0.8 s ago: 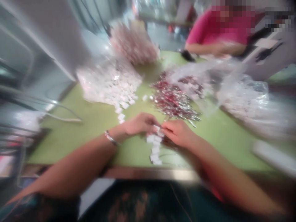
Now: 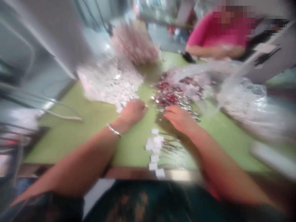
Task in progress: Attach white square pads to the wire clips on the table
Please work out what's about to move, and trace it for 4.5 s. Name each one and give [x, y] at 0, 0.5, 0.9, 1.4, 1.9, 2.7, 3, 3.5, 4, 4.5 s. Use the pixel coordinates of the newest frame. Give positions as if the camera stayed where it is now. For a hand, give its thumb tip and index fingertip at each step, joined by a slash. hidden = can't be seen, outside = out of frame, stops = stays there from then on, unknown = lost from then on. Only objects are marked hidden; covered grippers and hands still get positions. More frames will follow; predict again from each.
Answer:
white square pad: [146, 106] [152, 111] [156, 115] [160, 121] [159, 120] [155, 131] stops
metal wire clip: [164, 113] [168, 121] [161, 123] [165, 123] [163, 124] hidden hidden hidden hidden hidden
white square pad: hidden hidden hidden hidden hidden [130, 114] [142, 115] [146, 117] [156, 119] [156, 122]
metal wire clip: hidden hidden hidden hidden hidden [170, 114] [171, 114] [166, 121] stops
left hand: [145, 107]/[143, 111] [153, 109]/[153, 103] [157, 112]/[156, 115] [162, 122]/[161, 119] [161, 120]/[159, 120] [132, 121]/[123, 122] [140, 114]/[138, 117] [148, 118]/[150, 116] [158, 121]/[160, 118] [160, 123]/[159, 120]
right hand: [168, 115]/[164, 117] [168, 119]/[167, 123] [162, 124]/[167, 132] [164, 124]/[167, 131] [163, 125]/[167, 132] [171, 119]/[169, 120] [174, 115]/[169, 115] [167, 122]/[165, 125] [168, 121]/[165, 125] [168, 123]/[167, 127]

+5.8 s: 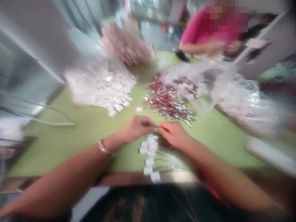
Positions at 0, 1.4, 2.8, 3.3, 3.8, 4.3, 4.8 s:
white square pad: [156, 128] [149, 135] [149, 135] [149, 135] [149, 135] hidden hidden
white square pad: [139, 110] [141, 111] [147, 116] [151, 120] [150, 115] [152, 123] [154, 122]
metal wire clip: hidden [166, 109] [156, 121] [160, 124] [159, 119] [159, 125] [158, 124]
left hand: [157, 129]/[156, 128] [141, 111]/[143, 111] [148, 114]/[150, 112] [152, 119]/[153, 117] [153, 118]/[152, 116] [156, 123]/[154, 122] [156, 121]/[155, 121]
right hand: [159, 128]/[162, 135] [167, 110]/[166, 113] [157, 123]/[159, 129] [158, 122]/[164, 130] [159, 121]/[162, 128] [160, 126]/[164, 133] [159, 126]/[161, 133]

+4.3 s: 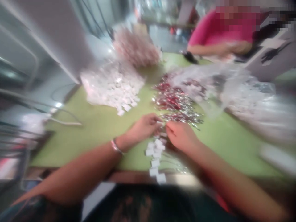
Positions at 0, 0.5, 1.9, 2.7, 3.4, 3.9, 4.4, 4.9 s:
white square pad: hidden hidden [120, 99] [138, 102] [151, 110] [154, 116] [152, 127] [147, 135]
metal wire clip: hidden hidden [153, 106] [158, 125] [158, 112] [160, 118] [159, 130] hidden
left hand: [163, 123]/[161, 123] [163, 122]/[162, 122] [127, 99]/[130, 100] [139, 105]/[139, 98] [153, 111]/[151, 108] [155, 117]/[153, 116] [139, 107]/[136, 106] [136, 111]/[136, 112]
right hand: [167, 127]/[171, 134] [166, 126]/[168, 134] [159, 111]/[157, 112] [160, 125]/[158, 126] [162, 111]/[160, 114] [162, 117]/[162, 123] [159, 128]/[163, 133] [167, 105]/[166, 108]

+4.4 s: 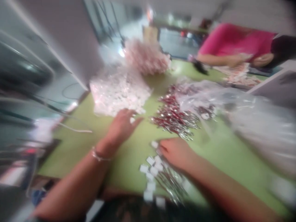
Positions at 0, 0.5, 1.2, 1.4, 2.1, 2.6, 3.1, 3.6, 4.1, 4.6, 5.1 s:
white square pad: [154, 144] [150, 153] [150, 153] [150, 153] [150, 153] [150, 153] [150, 153] hidden hidden hidden hidden
white square pad: hidden [140, 122] [149, 125] [151, 127] [154, 130] [156, 135] [157, 134] [155, 149] stops
metal wire clip: hidden [171, 122] [162, 136] [160, 135] [161, 136] [161, 137] [161, 136] [167, 151] [167, 151] [167, 151] hidden
white square pad: hidden hidden hidden hidden hidden hidden hidden hidden [138, 125] [143, 122] [149, 126]
metal wire clip: hidden hidden hidden hidden hidden hidden hidden hidden [167, 123] [160, 123] [158, 129]
left hand: [143, 122]/[141, 119] [140, 124]/[140, 124] [149, 124]/[149, 122] [152, 127]/[152, 125] [154, 130]/[155, 127] [157, 134]/[157, 135] [157, 133]/[157, 132] [148, 132]/[143, 137] [138, 126]/[139, 122] [146, 125]/[146, 118] [150, 124]/[151, 124]
right hand: [161, 146]/[165, 152] [172, 122]/[171, 124] [163, 139]/[164, 140] [163, 136]/[163, 138] [163, 137]/[162, 143] [162, 137]/[161, 142] [163, 137]/[161, 140] [168, 123]/[167, 125] [169, 123]/[166, 124] [162, 126]/[161, 126] [161, 132]/[159, 135]

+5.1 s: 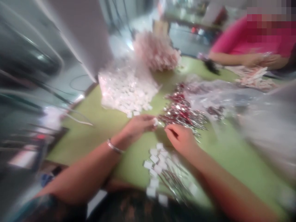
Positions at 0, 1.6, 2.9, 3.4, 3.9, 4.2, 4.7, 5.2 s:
white square pad: [155, 122] [162, 134] [154, 140] [154, 140] hidden hidden hidden hidden
metal wire clip: [164, 126] [167, 135] hidden hidden hidden hidden hidden hidden
white square pad: hidden hidden [154, 121] [155, 123] [161, 132] [161, 132] [161, 132] [158, 136]
metal wire clip: hidden hidden [169, 125] [166, 128] [167, 133] [166, 135] [165, 134] [164, 138]
left hand: [157, 121]/[157, 121] [164, 134]/[163, 135] [154, 118]/[156, 116] [156, 120]/[158, 119] [161, 131]/[162, 132] [162, 133]/[162, 133] [162, 130]/[161, 131] [154, 121]/[152, 120]
right hand: [167, 130]/[165, 132] [167, 135]/[167, 140] [172, 128]/[169, 129] [172, 128]/[170, 131] [169, 133]/[170, 138] [168, 136]/[168, 140] [166, 135]/[165, 139] [164, 138]/[165, 143]

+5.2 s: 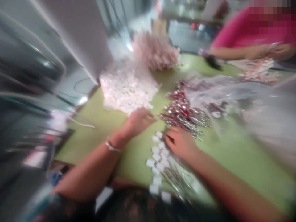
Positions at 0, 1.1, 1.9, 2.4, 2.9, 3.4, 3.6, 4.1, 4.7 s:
white square pad: [159, 134] [155, 140] [155, 140] hidden hidden hidden hidden hidden hidden
white square pad: hidden [159, 124] [163, 128] [158, 143] [154, 141] stops
metal wire clip: hidden [175, 120] [168, 128] [165, 145] [169, 146] [169, 146] [169, 146] hidden hidden
white square pad: hidden hidden hidden hidden [148, 116] [151, 116] [153, 116] [153, 118] [155, 121]
metal wire clip: hidden hidden hidden hidden hidden [170, 118] [173, 115] [165, 124] [165, 125]
left hand: [155, 120]/[153, 119] [160, 122]/[159, 120] [163, 128]/[164, 127] [154, 117]/[155, 113] [148, 117]/[150, 116] [153, 117]/[154, 115] [155, 118]/[156, 115] [157, 120]/[158, 115] [156, 120]/[156, 120]
right hand: [166, 137]/[167, 141] [176, 122]/[174, 122] [171, 129]/[170, 131] [167, 142]/[168, 148] [173, 121]/[171, 121] [171, 120]/[170, 121] [174, 116]/[172, 117] [169, 126]/[169, 130] [168, 128]/[167, 134]

